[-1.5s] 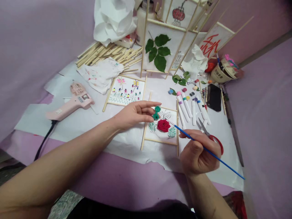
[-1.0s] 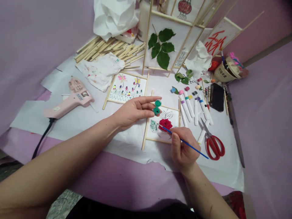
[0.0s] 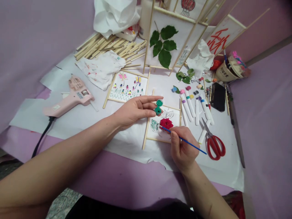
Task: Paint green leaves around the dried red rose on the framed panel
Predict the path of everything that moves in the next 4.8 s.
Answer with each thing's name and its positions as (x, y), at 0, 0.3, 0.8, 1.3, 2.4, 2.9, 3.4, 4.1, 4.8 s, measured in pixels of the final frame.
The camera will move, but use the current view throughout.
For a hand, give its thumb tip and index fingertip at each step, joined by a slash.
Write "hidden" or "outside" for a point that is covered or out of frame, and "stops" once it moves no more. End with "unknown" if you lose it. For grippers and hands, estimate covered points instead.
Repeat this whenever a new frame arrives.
thin blue paintbrush: (181, 139) (181, 138) (181, 138) (181, 138) (182, 140) (182, 140) (183, 140) (184, 142) (208, 162)
right hand: (172, 133)/(168, 134) (172, 133)/(168, 134) (172, 133)/(168, 134) (172, 134)/(168, 133) (173, 135)/(169, 136) (173, 135)/(168, 136) (172, 135)/(168, 136) (174, 137)/(170, 138) (197, 153)/(188, 147)

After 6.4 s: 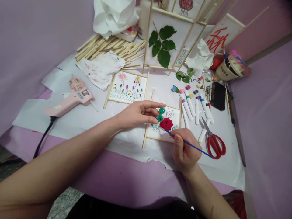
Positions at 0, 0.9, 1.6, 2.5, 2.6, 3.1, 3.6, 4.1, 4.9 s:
thin blue paintbrush: (185, 142) (184, 141) (186, 142) (185, 142) (184, 142) (221, 161) outside (220, 141) (228, 139)

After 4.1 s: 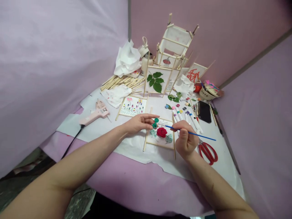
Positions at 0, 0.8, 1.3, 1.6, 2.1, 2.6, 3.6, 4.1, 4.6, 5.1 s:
thin blue paintbrush: (189, 133) (193, 131) (174, 133) (173, 133) stops
right hand: (182, 130)/(173, 129) (187, 129)/(178, 129) (168, 133)/(163, 135) (166, 133)/(161, 134) stops

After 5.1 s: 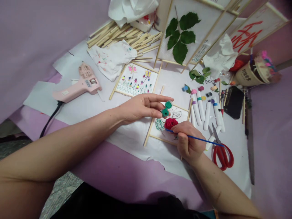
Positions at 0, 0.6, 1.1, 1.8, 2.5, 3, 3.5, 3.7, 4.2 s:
thin blue paintbrush: (191, 137) (193, 139) (191, 138) (191, 137) (192, 138) (192, 137) (205, 144) (249, 164) (265, 152)
right hand: (180, 134)/(172, 135) (178, 136)/(173, 135) (178, 136)/(172, 134) (177, 135)/(172, 135) (180, 135)/(174, 136) (179, 135)/(174, 137) (192, 142)/(179, 138) (229, 157)/(209, 141) (238, 146)/(227, 131)

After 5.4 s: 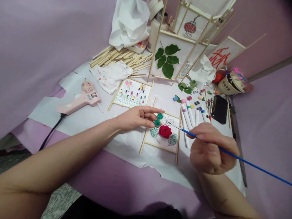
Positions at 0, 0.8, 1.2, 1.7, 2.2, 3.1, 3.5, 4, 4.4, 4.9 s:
small green paint pot with flip lid: (158, 121) (156, 116) (156, 113) stops
left hand: (156, 128)/(164, 113) (155, 121)/(161, 108) (155, 118)/(159, 105) stops

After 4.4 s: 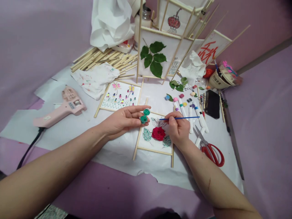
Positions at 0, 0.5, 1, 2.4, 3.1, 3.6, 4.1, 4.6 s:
thin blue paintbrush: (177, 119) (179, 120) (176, 121) (178, 123) (183, 128) (188, 133) (210, 132) (197, 135)
small green paint pot with flip lid: (144, 117) (144, 117) (144, 118) (144, 117) (145, 120) (147, 125) (146, 121) (146, 121)
left hand: (143, 123)/(149, 108) (143, 123)/(149, 108) (143, 123)/(148, 108) (143, 122)/(149, 108) (144, 127)/(149, 110) (145, 133)/(152, 114) (145, 129)/(151, 111) (145, 129)/(150, 111)

